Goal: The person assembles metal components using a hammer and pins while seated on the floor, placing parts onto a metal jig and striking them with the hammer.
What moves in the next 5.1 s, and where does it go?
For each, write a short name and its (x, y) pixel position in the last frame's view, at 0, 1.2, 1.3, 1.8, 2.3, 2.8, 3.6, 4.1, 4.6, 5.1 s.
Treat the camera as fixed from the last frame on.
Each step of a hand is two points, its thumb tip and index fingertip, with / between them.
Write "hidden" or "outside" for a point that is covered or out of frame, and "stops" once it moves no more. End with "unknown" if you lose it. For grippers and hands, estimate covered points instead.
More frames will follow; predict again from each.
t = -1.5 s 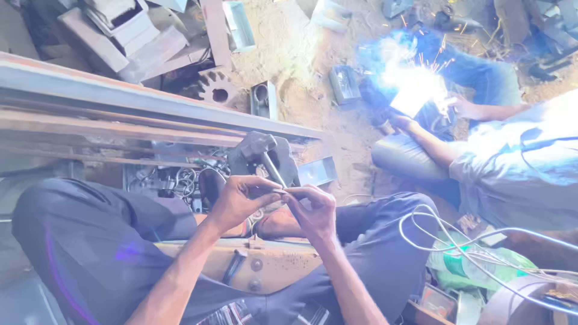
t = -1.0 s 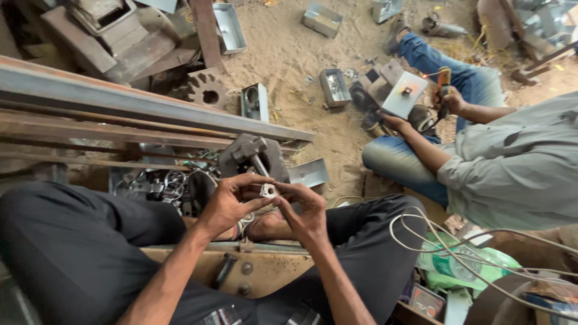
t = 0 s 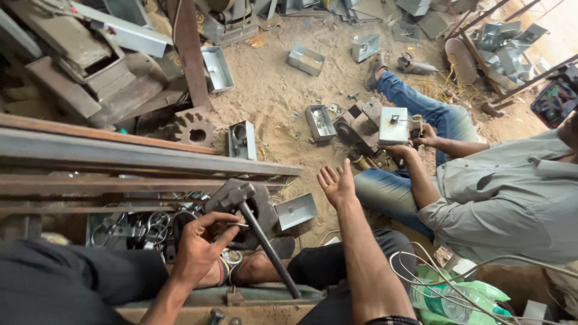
steel hammer: (256, 230) (237, 221) (245, 214) (239, 217) (234, 221) (213, 225) (237, 218) (239, 223) (240, 222) (246, 219)
small metal hinge piece: (234, 224) (206, 205) (202, 204) (210, 208) (208, 203) (172, 203) (190, 198) (205, 192) (170, 198) (247, 222)
left hand: (236, 231)/(238, 221) (210, 211)/(206, 202) (206, 206)/(202, 200) (216, 207)/(204, 201) (222, 210)/(196, 189) (174, 209)/(177, 193) (200, 201)/(191, 195) (203, 198)/(200, 193) (169, 196)/(171, 196) (248, 229)/(247, 222)
right hand: (345, 163)/(337, 168) (263, 226)/(261, 212) (268, 227)/(270, 210) (264, 228)/(263, 198) (258, 227)/(251, 200) (241, 241)/(230, 213) (251, 240)/(249, 205) (251, 240)/(259, 202) (246, 242)/(260, 204) (254, 228)/(251, 217)

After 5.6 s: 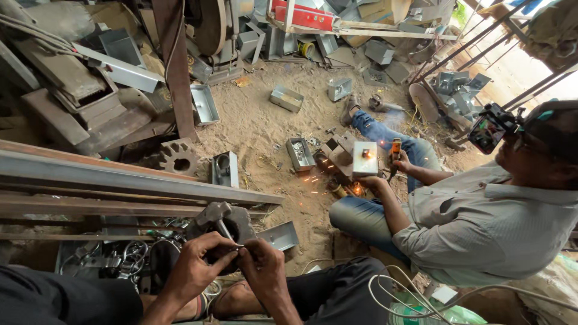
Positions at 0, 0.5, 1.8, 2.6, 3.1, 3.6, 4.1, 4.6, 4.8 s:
small metal hinge piece: (237, 246) (285, 215) hidden hidden hidden hidden hidden hidden hidden
left hand: (237, 254)/(235, 247) (215, 237)/(217, 225) (214, 244)/(177, 223) (220, 243)/(206, 227) (215, 241)/(196, 227) (217, 241)/(199, 228) (217, 240)/(206, 226) stops
right hand: (241, 250)/(242, 249) (286, 222)/(284, 219) (235, 255)/(272, 213) (230, 260)/(254, 224) (228, 258)/(247, 227) stops

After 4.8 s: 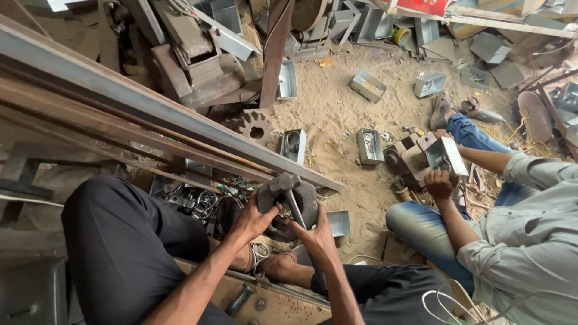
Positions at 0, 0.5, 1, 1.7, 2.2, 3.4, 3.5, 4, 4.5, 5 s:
right hand: (289, 223)/(313, 202) (287, 223)/(313, 201) (287, 223)/(312, 200) (286, 223)/(313, 201) (287, 222)/(313, 201) (432, 175)/(436, 174) (442, 170)/(447, 170) (438, 168)/(442, 168) (428, 167)/(434, 172) (429, 164)/(437, 169)

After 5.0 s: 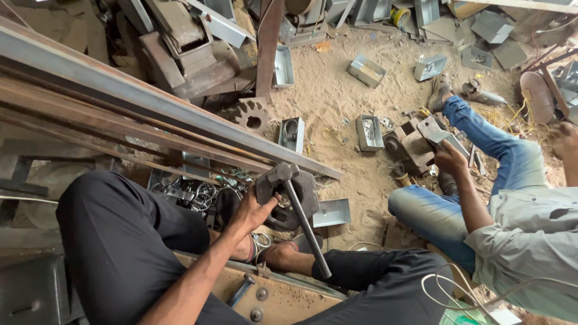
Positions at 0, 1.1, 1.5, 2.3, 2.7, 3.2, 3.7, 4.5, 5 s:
left hand: (279, 196)/(272, 176) (281, 196)/(272, 183) (277, 194)/(265, 182) (279, 196)/(272, 190) (279, 194)/(272, 193) (276, 196)/(268, 182) (257, 199)/(228, 176) outside outside
right hand: (432, 149)/(440, 153) (435, 133)/(446, 134) (437, 149)/(449, 151) (434, 144)/(449, 148) (442, 139)/(451, 145) (436, 105)/(436, 136) (383, 147)/(384, 149) (283, 222)/(286, 197) (290, 226)/(297, 199)

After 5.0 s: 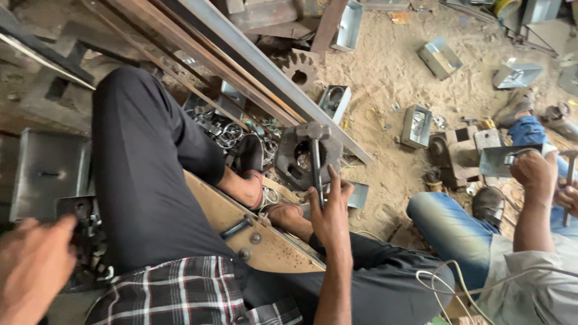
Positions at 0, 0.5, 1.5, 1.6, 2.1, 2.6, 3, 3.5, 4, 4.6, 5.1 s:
small metal hinge piece: hidden (260, 176) (323, 176) (324, 178) (315, 181) (302, 182) (308, 174) stops
dark steel punch: (236, 228) (236, 228) (236, 228) (236, 228) (236, 228) (236, 228) (236, 228) (236, 228) (236, 228) (263, 184) (270, 146)
left hand: (65, 246)/(69, 236) (253, 187)/(263, 174) (318, 185)/(323, 175) (318, 191)/(325, 176) (310, 185)/(312, 178) (295, 179)/(304, 153) (294, 188)/(291, 129) (299, 190)/(286, 139) (273, 210)/(255, 185) (268, 182)/(261, 185) (270, 145)/(272, 161)
right hand: (311, 190)/(327, 167) (343, 183)/(348, 170) (325, 188)/(326, 176) (323, 187)/(327, 175) (320, 187)/(330, 176) (336, 190)/(354, 179) (339, 195)/(339, 186) (362, 192)/(339, 178) (348, 181)/(349, 175) (309, 180)/(315, 171) (305, 177)/(309, 170)

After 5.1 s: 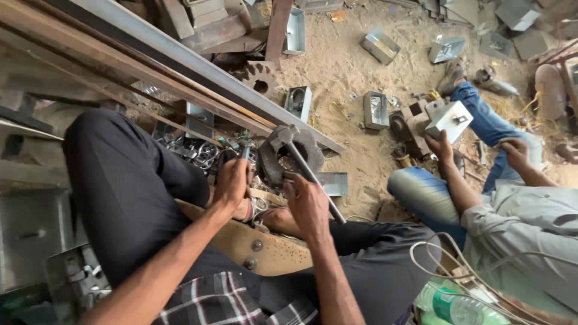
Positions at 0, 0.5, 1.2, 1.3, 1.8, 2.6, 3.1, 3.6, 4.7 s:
dark steel punch: (245, 159) (247, 159) (252, 161) (255, 160) (270, 175) (249, 232) (233, 230) (256, 228) (262, 226)
left hand: (245, 158)/(250, 173) (248, 158)/(252, 174) (255, 161)/(254, 176) (258, 165)/(257, 174) (270, 189)/(272, 171) (240, 156)/(233, 139) (233, 143)/(219, 122) (228, 141)/(216, 123) (220, 138)/(217, 125)
right hand: (285, 182)/(288, 175) (294, 178)/(295, 172) (299, 178)/(300, 168) (299, 177)/(299, 169) (302, 172)/(303, 155) (255, 239)/(245, 220) (240, 242)/(230, 224) (259, 236)/(250, 216) (290, 253)/(273, 215)

